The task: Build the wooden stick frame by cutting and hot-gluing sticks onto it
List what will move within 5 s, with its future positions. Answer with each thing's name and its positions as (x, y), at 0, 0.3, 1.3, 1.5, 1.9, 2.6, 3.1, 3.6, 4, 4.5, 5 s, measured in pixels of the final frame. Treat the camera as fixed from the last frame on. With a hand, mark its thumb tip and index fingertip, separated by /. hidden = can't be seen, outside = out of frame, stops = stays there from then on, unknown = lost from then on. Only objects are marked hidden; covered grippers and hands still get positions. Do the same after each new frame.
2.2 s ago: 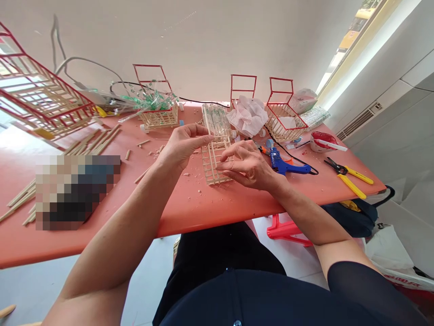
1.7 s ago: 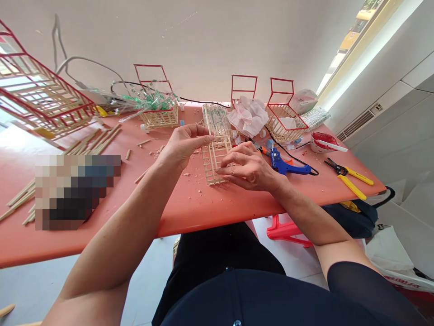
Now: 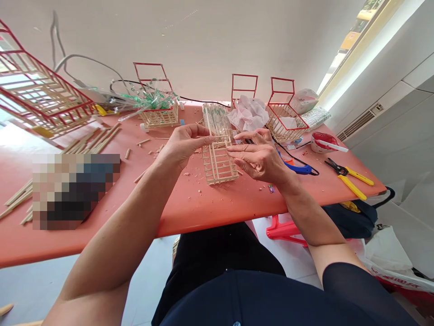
right hand: (231, 162)/(227, 159) (232, 168)/(230, 172) (222, 185)/(206, 175) (222, 185)/(207, 179) (223, 188)/(203, 172) (222, 186)/(203, 162) (221, 193)/(201, 178) (221, 193)/(201, 174) (222, 187)/(204, 162) (229, 173)/(211, 148) (228, 180)/(212, 167)

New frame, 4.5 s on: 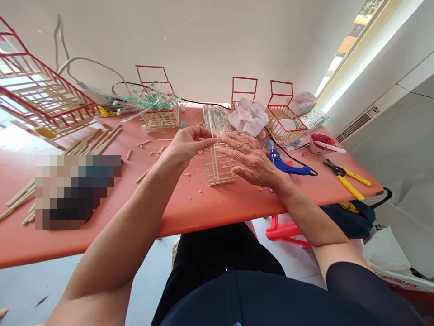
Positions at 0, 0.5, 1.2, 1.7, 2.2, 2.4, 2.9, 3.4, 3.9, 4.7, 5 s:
long wooden stick: (213, 139) (212, 140) (212, 139) (212, 140) (213, 139) (213, 140) (212, 140) (212, 140) (212, 141) (214, 129) (223, 130)
left hand: (222, 142)/(212, 140) (224, 142)/(212, 139) (220, 141)/(211, 139) (222, 142)/(211, 139) (219, 140)/(213, 139) (219, 140)/(213, 139) (219, 141)/(212, 139) (221, 142)/(211, 139) (221, 143)/(212, 139) (226, 135)/(214, 133) (234, 138)/(221, 136)
right hand: (229, 173)/(212, 149) (228, 180)/(212, 167) (228, 191)/(214, 181) (228, 188)/(216, 177) (226, 186)/(215, 177) (226, 185)/(215, 176) (225, 186)/(214, 177) (228, 174)/(214, 164) (224, 168)/(213, 154) (232, 153)/(224, 147) (230, 155)/(224, 153)

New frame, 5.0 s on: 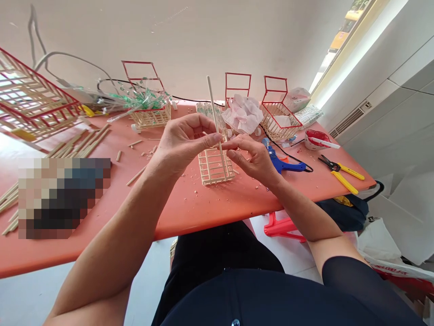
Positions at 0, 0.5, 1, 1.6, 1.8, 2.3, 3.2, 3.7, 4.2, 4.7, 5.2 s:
long wooden stick: (217, 128) (244, 130) (236, 127) (208, 91) (204, 90) (209, 96) (202, 92) (200, 90) (196, 87) (198, 93) (195, 88)
blue hot glue gun: (281, 164) (281, 164) (281, 164) (281, 164) (281, 164) (281, 164) (290, 160) (280, 163) stops
left hand: (228, 136)/(215, 134) (231, 137)/(227, 136) (224, 140)/(224, 138) (210, 118)/(196, 119) (211, 117)/(196, 118) (214, 119)/(197, 121) (205, 119)/(192, 119) (201, 118)/(191, 117) (189, 117)/(186, 114) (193, 120)/(187, 116) (189, 118)/(185, 114)
right hand: (225, 153)/(219, 151) (234, 142)/(236, 148) (246, 135)/(240, 129) (399, 95)/(352, 94) (371, 108)/(334, 122) (290, 175)/(286, 169) (290, 166)/(293, 162) (288, 167)/(286, 164) (286, 171)/(287, 167) (291, 139)/(288, 129) (286, 127)/(286, 125)

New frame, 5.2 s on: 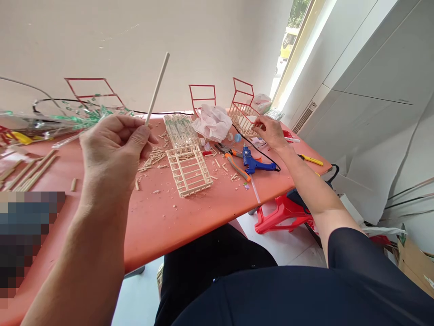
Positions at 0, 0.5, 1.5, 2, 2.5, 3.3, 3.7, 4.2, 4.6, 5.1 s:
long wooden stick: (153, 101) (154, 102) (144, 97) (136, 93) (137, 93) (135, 179) (125, 187) (127, 186) (135, 190) (139, 198)
yellow-handled cutting pliers: (307, 158) (307, 158) (307, 158) (300, 163) (316, 156) (201, 203) (187, 212) (178, 214) (170, 214) (163, 222)
left hand: (152, 131)/(147, 128) (153, 132)/(147, 128) (147, 129)/(138, 126) (137, 124)/(131, 121) (142, 122)/(134, 123) (141, 210)/(145, 207) (130, 226)/(137, 218) (130, 223)/(133, 224) (135, 221)/(133, 227) (136, 225)/(132, 234)

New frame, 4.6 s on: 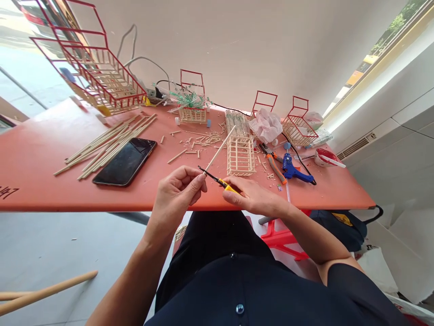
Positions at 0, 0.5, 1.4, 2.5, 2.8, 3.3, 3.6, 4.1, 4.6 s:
long wooden stick: (216, 156) (215, 162) (214, 165) (200, 166) (200, 166) (203, 158) stops
yellow-handled cutting pliers: (223, 184) (217, 187) (218, 188) (204, 187) (204, 186) (207, 183) (210, 181) stops
left hand: (212, 175)/(203, 181) (210, 179)/(201, 185) (205, 183)/(204, 185) (190, 184)/(191, 193) (190, 184)/(191, 192) (188, 178)/(194, 186) (194, 175)/(196, 186) (199, 175)/(198, 187) (198, 176)/(198, 186)
right hand: (217, 193)/(221, 194) (210, 196)/(221, 198) (210, 196)/(224, 200) (201, 195)/(213, 195) (201, 194)/(213, 196) (200, 194)/(215, 195) (201, 192)/(213, 193) stops

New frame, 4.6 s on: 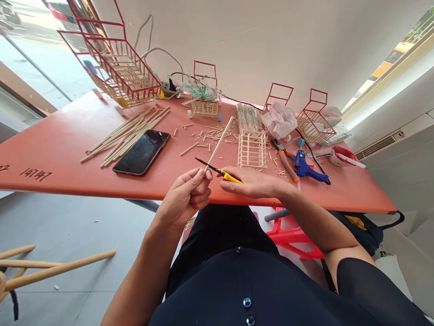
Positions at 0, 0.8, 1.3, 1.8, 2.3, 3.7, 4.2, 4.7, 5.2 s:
long wooden stick: (216, 149) (216, 150) (208, 173) hidden hidden hidden hidden hidden hidden
yellow-handled cutting pliers: (223, 175) (220, 175) (225, 172) (240, 171) (242, 174) (242, 175) (239, 158) (230, 158) (215, 165)
short wooden stick: (189, 149) (189, 149) (189, 149) (191, 146) (188, 147) (192, 145) (208, 161) (222, 177) (220, 179)
left hand: (211, 169)/(210, 179) (209, 169)/(206, 180) (214, 172)/(211, 181) (189, 146)/(190, 148) (184, 149)/(186, 149) (200, 151)/(194, 155) (216, 166)/(213, 169) (228, 183)/(225, 184) (220, 177)/(218, 179)
right hand: (214, 185)/(221, 186) (212, 185)/(223, 186) (214, 181)/(231, 185) (238, 183)/(232, 186) (241, 187)/(231, 186) (239, 190)/(230, 187) (226, 168)/(226, 164) (216, 168)/(218, 156) (217, 175)/(210, 162)

